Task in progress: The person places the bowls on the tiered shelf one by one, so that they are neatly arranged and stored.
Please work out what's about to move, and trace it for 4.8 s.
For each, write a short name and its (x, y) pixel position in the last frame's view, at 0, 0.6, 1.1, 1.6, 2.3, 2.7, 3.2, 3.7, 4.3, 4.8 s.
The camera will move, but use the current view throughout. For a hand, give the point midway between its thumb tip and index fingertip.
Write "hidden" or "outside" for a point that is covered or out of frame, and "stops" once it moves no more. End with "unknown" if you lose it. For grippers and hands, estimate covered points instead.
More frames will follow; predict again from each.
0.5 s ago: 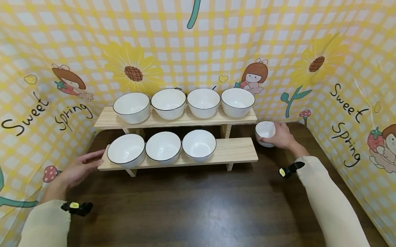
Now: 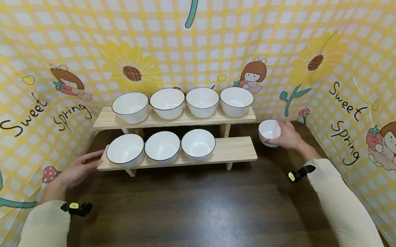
white bowl with black rim: (270, 132) (272, 134) (268, 137) (259, 140) (242, 143) (236, 145) (232, 144) stops
right hand: (263, 129) (265, 132) (261, 135) (252, 139) (235, 142) (229, 143) (225, 142) stops

